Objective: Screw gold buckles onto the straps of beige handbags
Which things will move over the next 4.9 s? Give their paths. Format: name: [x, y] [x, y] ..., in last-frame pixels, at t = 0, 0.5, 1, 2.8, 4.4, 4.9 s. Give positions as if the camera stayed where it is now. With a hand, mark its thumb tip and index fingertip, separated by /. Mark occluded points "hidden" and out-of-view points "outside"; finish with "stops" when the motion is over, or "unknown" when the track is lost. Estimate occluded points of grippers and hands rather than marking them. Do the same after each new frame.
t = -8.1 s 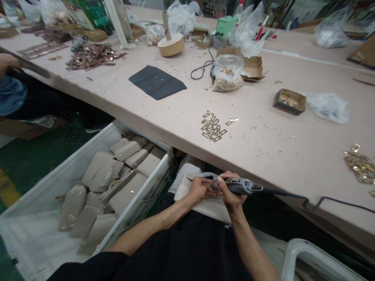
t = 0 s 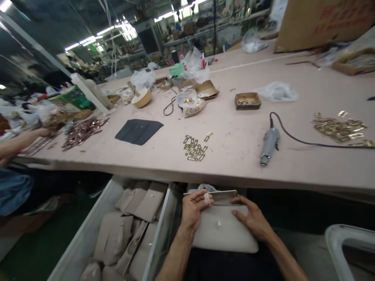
left hand: [210, 200]/[206, 192] [207, 199]/[206, 196] [207, 200]/[204, 202] unknown
right hand: [236, 211]/[233, 203] [235, 211]/[233, 206] [235, 211]/[234, 209] [296, 190]/[291, 186] [343, 152]/[347, 153] [330, 150]/[328, 147]

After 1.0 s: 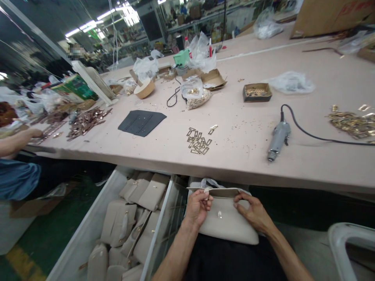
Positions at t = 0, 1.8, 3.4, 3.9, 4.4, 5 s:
beige handbag: [226, 218] hidden hidden [225, 210] [222, 212] [221, 213]
gold buckle: hidden hidden hidden [343, 143] [229, 193] [218, 200]
right hand: [237, 205]/[236, 203] [305, 186]/[299, 182] [360, 149]/[364, 150] [347, 146]/[345, 143] [231, 198]/[226, 190] [224, 198]/[219, 197]

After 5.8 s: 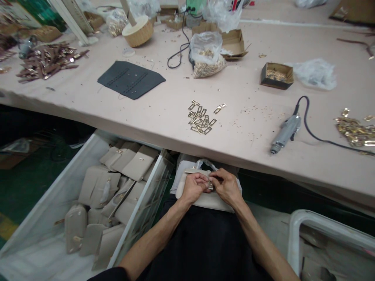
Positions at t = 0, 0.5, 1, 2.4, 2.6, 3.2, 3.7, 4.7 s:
beige handbag: [210, 194] [210, 194] [211, 195] [217, 198] [217, 199] [214, 196] stops
gold buckle: [210, 186] [211, 186] [212, 188] [219, 178] [219, 176] [214, 177] stops
left hand: [213, 185]/[208, 182] [213, 184]/[206, 181] [215, 184]/[211, 183] [220, 181]/[219, 174] [222, 179]/[222, 174] [218, 178]/[219, 176] [218, 179]/[219, 178] [219, 181]/[219, 178]
right hand: [212, 178]/[209, 177] [211, 179]/[210, 179] [214, 181]/[211, 181] [223, 176]/[219, 181] [224, 174]/[220, 179] [218, 176]/[213, 174] [216, 176]/[213, 177] [218, 177]/[215, 178]

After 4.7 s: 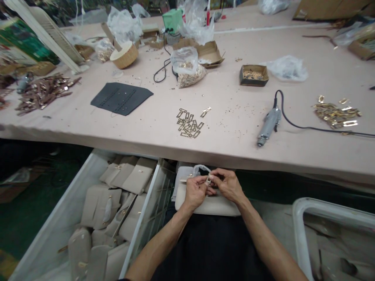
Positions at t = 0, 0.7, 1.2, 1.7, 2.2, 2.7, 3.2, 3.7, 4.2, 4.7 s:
left hand: [213, 181]/[213, 178] [210, 178]/[211, 180] [210, 177]/[211, 178] [211, 176]/[211, 175] [207, 175]/[208, 175] [206, 175]/[207, 175] [206, 173]/[206, 173] [206, 174]/[208, 174] [207, 177]/[208, 178] [208, 181]/[210, 183]

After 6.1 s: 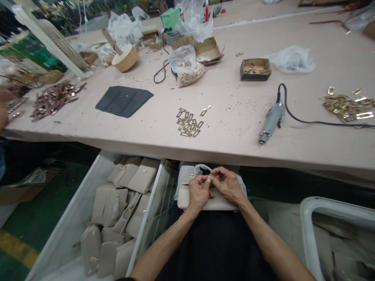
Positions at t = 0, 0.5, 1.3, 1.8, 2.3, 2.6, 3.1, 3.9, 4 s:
left hand: [213, 178]/[211, 181] [212, 177]/[212, 183] [214, 180]/[214, 180] [213, 180]/[212, 178] [214, 179]/[214, 177] [214, 180]/[214, 182] [213, 181]/[214, 179] [207, 178]/[204, 178] [207, 179]/[203, 179]
right hand: [212, 178]/[212, 176] [214, 178]/[213, 176] [213, 177]/[210, 178] [212, 176]/[211, 176] [212, 174]/[211, 176] [210, 173]/[210, 176] [209, 174]/[210, 177] [200, 143]/[201, 141] [196, 137]/[198, 132]

